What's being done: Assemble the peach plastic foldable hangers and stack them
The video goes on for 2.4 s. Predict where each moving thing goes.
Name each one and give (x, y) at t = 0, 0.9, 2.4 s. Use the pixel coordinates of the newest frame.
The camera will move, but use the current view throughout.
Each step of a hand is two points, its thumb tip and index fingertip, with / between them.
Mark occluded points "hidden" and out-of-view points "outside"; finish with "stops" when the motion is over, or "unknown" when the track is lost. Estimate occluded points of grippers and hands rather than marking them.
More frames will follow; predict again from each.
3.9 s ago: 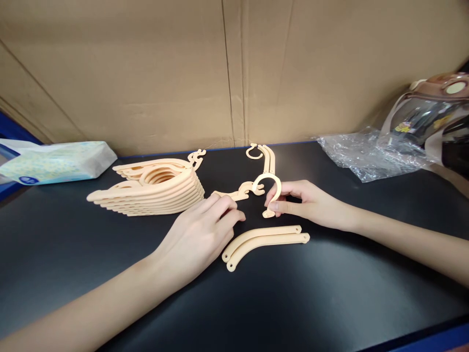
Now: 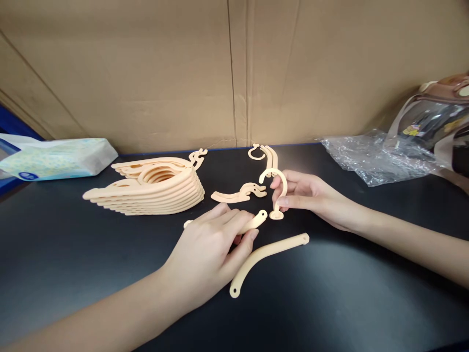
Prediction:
peach curved hanger arm: (249, 225) (259, 230) (264, 230)
left hand: (251, 230)/(245, 244) (259, 239)/(257, 241) (262, 237)/(263, 224)
right hand: (275, 202)/(274, 191) (275, 205)/(268, 192) (275, 206)/(263, 182)

